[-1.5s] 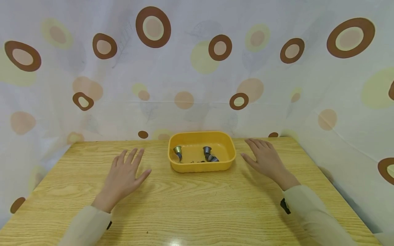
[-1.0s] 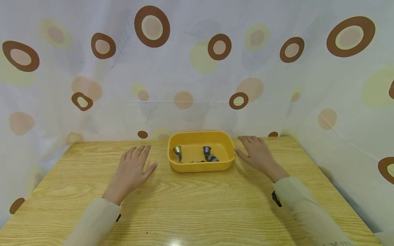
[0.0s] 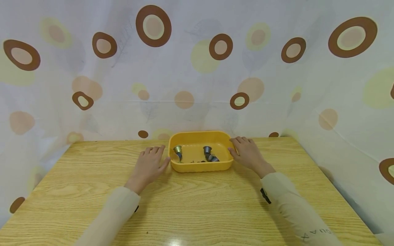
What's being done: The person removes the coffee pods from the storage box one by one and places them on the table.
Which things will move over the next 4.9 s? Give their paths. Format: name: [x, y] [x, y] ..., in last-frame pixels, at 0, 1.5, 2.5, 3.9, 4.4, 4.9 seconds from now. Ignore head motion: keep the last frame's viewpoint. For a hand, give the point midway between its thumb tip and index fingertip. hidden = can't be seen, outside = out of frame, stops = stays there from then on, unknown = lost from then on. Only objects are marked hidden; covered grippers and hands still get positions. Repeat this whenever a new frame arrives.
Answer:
yellow plastic storage box: [202, 152] [202, 152] [199, 156] [194, 167] [193, 171] [193, 176]
left hand: [173, 151] [178, 151] [175, 155] [167, 167] [166, 171] [165, 176]
right hand: [232, 144] [233, 144] [231, 148] [229, 158] [229, 162] [229, 166]

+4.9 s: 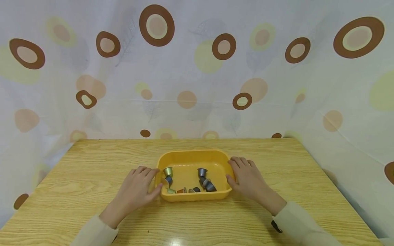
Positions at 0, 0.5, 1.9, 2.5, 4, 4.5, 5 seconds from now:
left hand: [167, 176] [166, 178] [166, 164] stops
right hand: [231, 166] [231, 169] [217, 166] [210, 173] [208, 183] stops

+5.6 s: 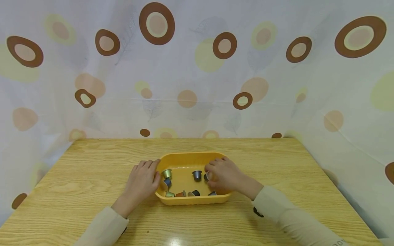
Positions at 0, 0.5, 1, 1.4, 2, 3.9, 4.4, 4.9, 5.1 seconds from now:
dark coffee pod with silver lid: [208, 176] [216, 168] [222, 161] [230, 156] [240, 159] [244, 169] stops
right hand: [211, 176] [216, 168] [223, 161] [230, 156] [240, 159] [244, 167] [240, 161] [233, 158] [230, 159]

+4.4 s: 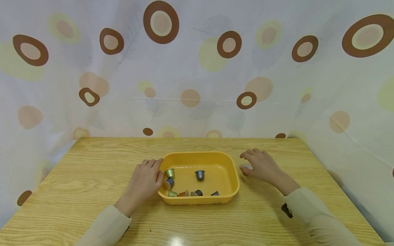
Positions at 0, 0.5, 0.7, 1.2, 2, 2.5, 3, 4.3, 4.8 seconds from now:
right hand: [243, 161] [237, 158] [233, 159] [223, 163] [212, 169] [207, 171] [204, 172] [205, 174] [206, 175]

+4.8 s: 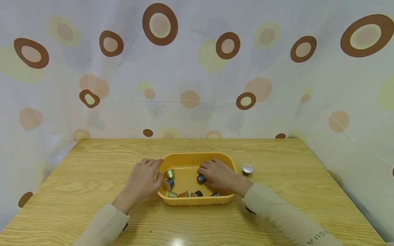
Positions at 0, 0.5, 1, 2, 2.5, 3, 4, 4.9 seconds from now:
dark coffee pod with silver lid: [202, 178] [204, 175] [208, 173] [225, 164] [235, 160] [246, 162] [260, 166] [260, 170]
right hand: [206, 176] [208, 174] [211, 172] [225, 163] [234, 158] [245, 160] [258, 166] [259, 168]

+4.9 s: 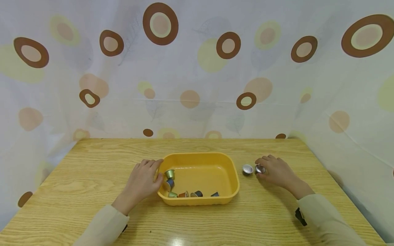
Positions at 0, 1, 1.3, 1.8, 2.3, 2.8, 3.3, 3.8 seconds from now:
right hand: [259, 168] [251, 163] [243, 164] [234, 165] [227, 172] [222, 178] [219, 184] [218, 187]

